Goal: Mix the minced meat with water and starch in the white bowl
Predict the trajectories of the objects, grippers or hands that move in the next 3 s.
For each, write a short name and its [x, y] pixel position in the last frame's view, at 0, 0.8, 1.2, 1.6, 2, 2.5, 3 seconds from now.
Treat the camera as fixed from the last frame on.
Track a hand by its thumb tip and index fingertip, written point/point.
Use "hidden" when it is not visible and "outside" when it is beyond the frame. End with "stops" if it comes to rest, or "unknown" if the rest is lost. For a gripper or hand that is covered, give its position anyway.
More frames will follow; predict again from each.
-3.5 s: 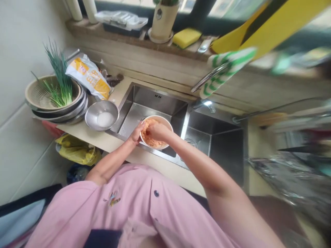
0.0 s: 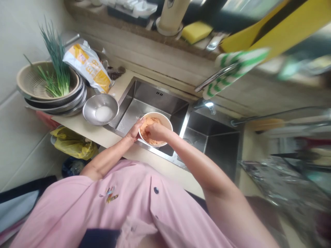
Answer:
white bowl: [156, 130] [153, 129] [155, 130] [155, 130] [156, 131] [153, 132] [146, 129]
minced meat mixture: hidden hidden [152, 130] [151, 131] [152, 133] [149, 133] [143, 129]
left hand: [146, 115]/[152, 118] [144, 116]/[152, 119] [145, 117]/[151, 119] [146, 117]/[152, 120] [146, 117]/[152, 120] [142, 118]/[149, 120] [137, 117]/[144, 119]

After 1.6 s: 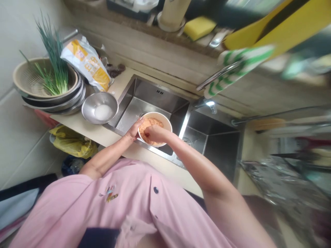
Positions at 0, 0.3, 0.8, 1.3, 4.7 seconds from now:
white bowl: [155, 130] [155, 130] [153, 131] [146, 128] [141, 137]
minced meat mixture: [151, 130] [152, 132] [149, 132] [142, 128] hidden
left hand: [146, 116]/[152, 119] [145, 116]/[152, 119] [142, 117]/[149, 119] [137, 115]/[144, 118] [128, 125]/[135, 126]
right hand: [151, 133]/[147, 135] [151, 131]/[147, 133] [149, 133]/[147, 134] [142, 133]/[140, 134] unknown

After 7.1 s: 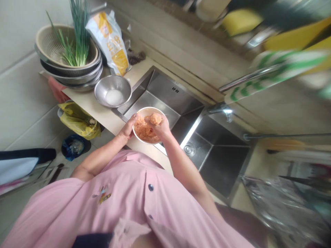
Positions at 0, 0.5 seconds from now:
right hand: [143, 118]/[152, 122] [152, 119]/[147, 121]

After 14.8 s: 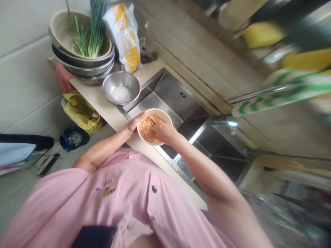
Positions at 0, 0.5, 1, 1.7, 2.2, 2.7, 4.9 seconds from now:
white bowl: [155, 127] [155, 124] [149, 127] [132, 132] [132, 130] [134, 131] [133, 128]
minced meat mixture: [151, 128] [148, 127] [146, 127] [131, 132] [130, 132] [130, 130] [131, 128]
left hand: [149, 112]/[156, 117] [147, 109]/[153, 115] [140, 113]/[147, 117] [129, 119]/[128, 123] [120, 131]/[116, 124] [126, 142]/[128, 131] [127, 136]/[128, 127]

